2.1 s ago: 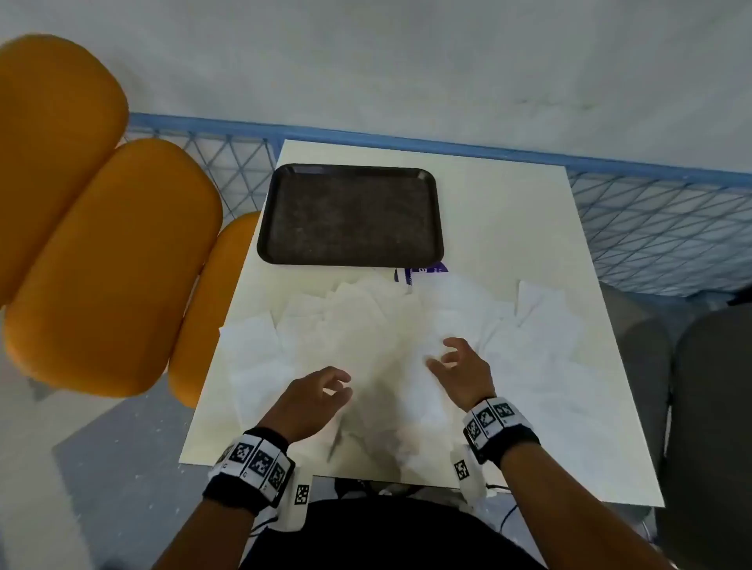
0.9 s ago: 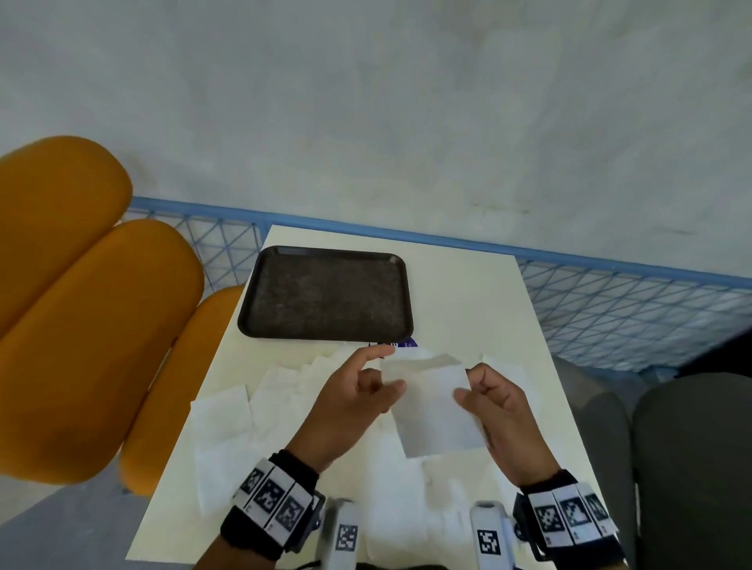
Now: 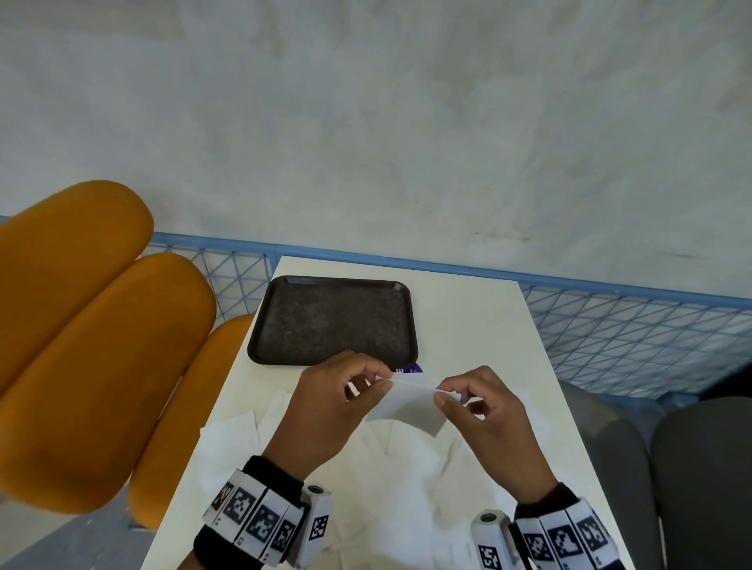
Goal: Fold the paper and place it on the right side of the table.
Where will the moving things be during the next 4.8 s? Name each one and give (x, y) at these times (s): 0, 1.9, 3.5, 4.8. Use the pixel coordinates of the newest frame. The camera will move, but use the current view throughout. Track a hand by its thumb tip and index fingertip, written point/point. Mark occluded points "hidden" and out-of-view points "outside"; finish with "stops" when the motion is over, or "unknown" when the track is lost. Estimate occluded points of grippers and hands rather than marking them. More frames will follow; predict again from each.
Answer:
white paper napkin: (410, 403) hidden (453, 356) (453, 356)
white paper napkin: hidden (411, 418) (411, 418) (389, 398)

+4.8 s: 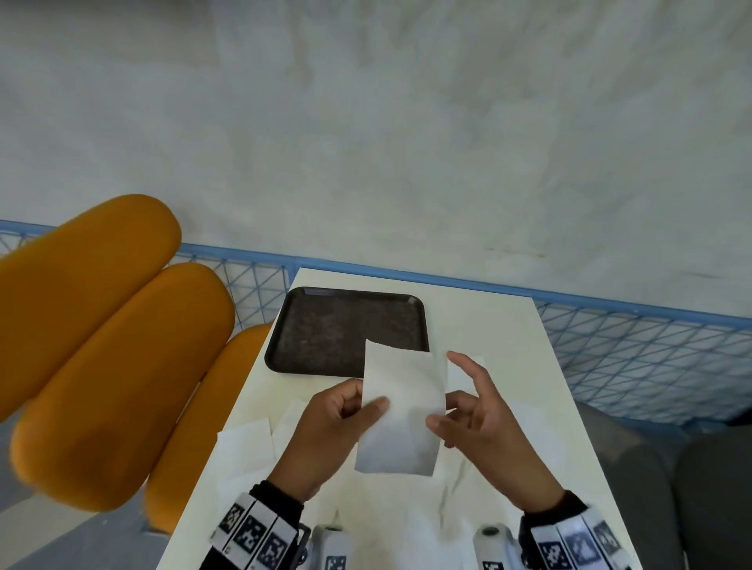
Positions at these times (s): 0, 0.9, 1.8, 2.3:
white paper napkin: (402, 409) (394, 430) (398, 440) (418, 414)
left hand: (384, 397)/(389, 395) (362, 403)/(362, 380) (393, 397)/(398, 393) (422, 384)/(424, 380)
right hand: (427, 416)/(447, 355) (421, 413)/(412, 407) (427, 406)/(430, 415) (463, 391)/(456, 384)

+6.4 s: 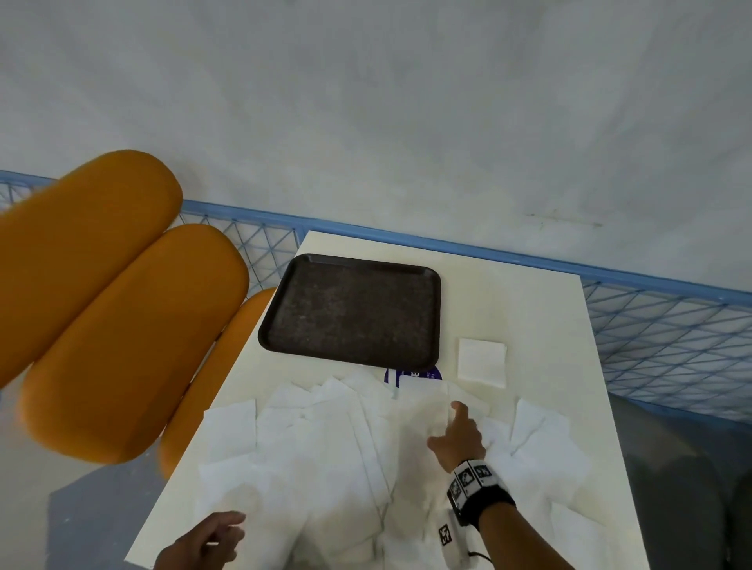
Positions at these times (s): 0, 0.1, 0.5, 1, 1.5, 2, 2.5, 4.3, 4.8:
white paper napkin: (422, 417) (422, 417) (420, 438) (373, 491) (355, 473) (321, 498) (315, 517) hidden hidden
right hand: (427, 438)/(453, 405) (427, 439)/(455, 405) (422, 440)/(437, 430) (391, 484)/(389, 450) (379, 480)/(426, 405) (359, 481)/(352, 460) (355, 492)/(342, 499) unknown

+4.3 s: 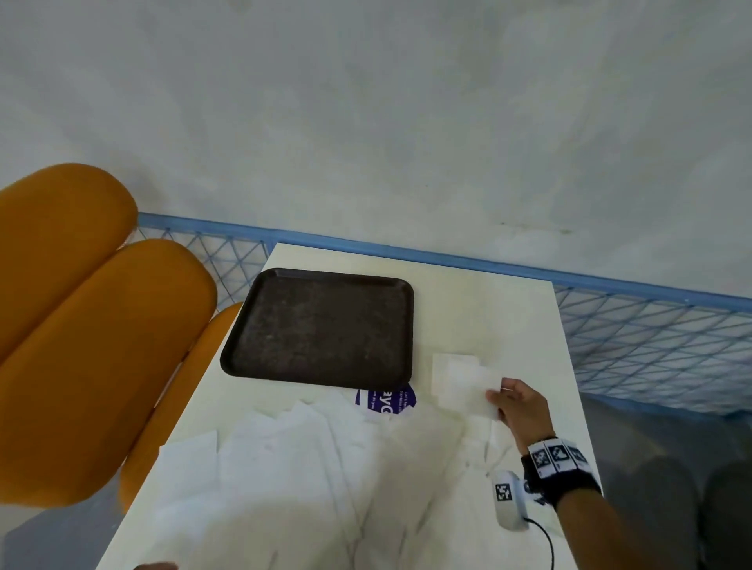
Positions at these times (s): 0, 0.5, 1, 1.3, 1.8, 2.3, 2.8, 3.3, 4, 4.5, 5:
white paper napkin: (417, 468) (417, 468) (417, 468) (417, 468) (417, 468) (417, 468) hidden hidden (331, 484) (299, 515) (292, 526)

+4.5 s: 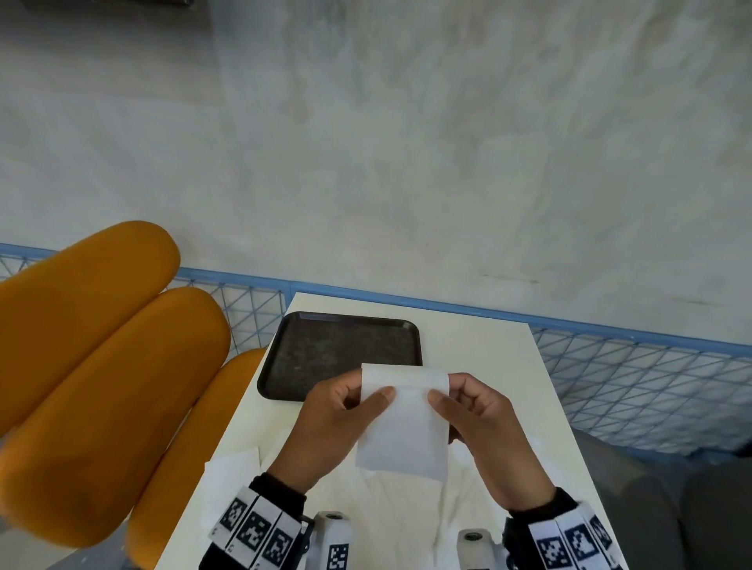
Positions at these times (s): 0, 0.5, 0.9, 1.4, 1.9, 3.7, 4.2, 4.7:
white paper napkin: (404, 421) (407, 417) (403, 421) (413, 438) (409, 413) (452, 407) hidden hidden
left hand: (387, 389)/(394, 382) (386, 389)/(378, 395) (377, 380)/(372, 382) (394, 385)/(400, 372) (394, 390)/(397, 390) (415, 388)/(415, 380) unknown
right hand: (433, 394)/(429, 386) (430, 395)/(431, 383) (434, 390)/(430, 388) (434, 393)/(435, 393) (455, 382)/(448, 383) (472, 405)/(469, 405) unknown

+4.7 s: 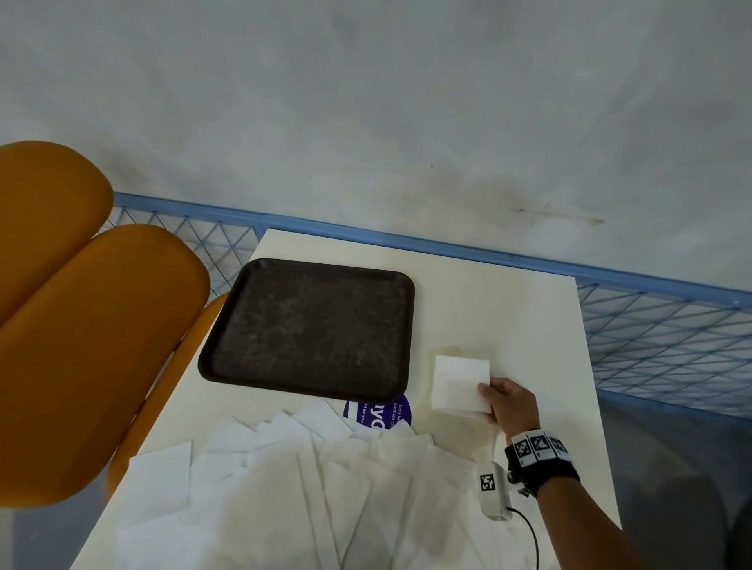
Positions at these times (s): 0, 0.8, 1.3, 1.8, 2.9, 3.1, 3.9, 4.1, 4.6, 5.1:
white paper napkin: hidden hidden hidden (350, 501) (287, 569) outside (229, 561) outside (222, 560) (291, 502)

